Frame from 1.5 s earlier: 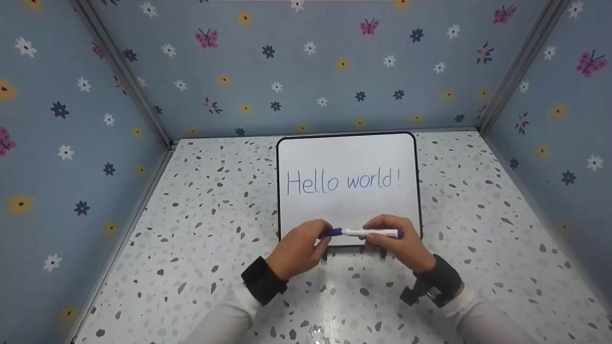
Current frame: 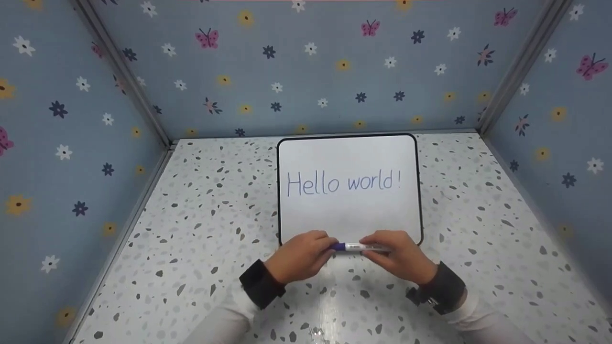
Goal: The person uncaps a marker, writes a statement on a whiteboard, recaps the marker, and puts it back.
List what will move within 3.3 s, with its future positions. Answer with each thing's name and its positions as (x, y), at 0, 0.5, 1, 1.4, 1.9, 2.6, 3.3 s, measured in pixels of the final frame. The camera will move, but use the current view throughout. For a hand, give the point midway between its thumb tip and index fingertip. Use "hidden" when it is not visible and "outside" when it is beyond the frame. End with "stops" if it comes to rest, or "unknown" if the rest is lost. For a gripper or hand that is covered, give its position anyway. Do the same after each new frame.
white marker with purple ends: (364, 247) (365, 253) (365, 255) (364, 253) (413, 207) (453, 207) (458, 221)
purple marker cap: (338, 247) (341, 252) (341, 254) (339, 252) (395, 194) (444, 192) (450, 207)
left hand: (331, 245) (334, 249) (331, 252) (329, 248) (293, 220) (265, 213) (263, 221)
right hand: (354, 245) (353, 251) (352, 254) (356, 251) (409, 207) (447, 209) (456, 228)

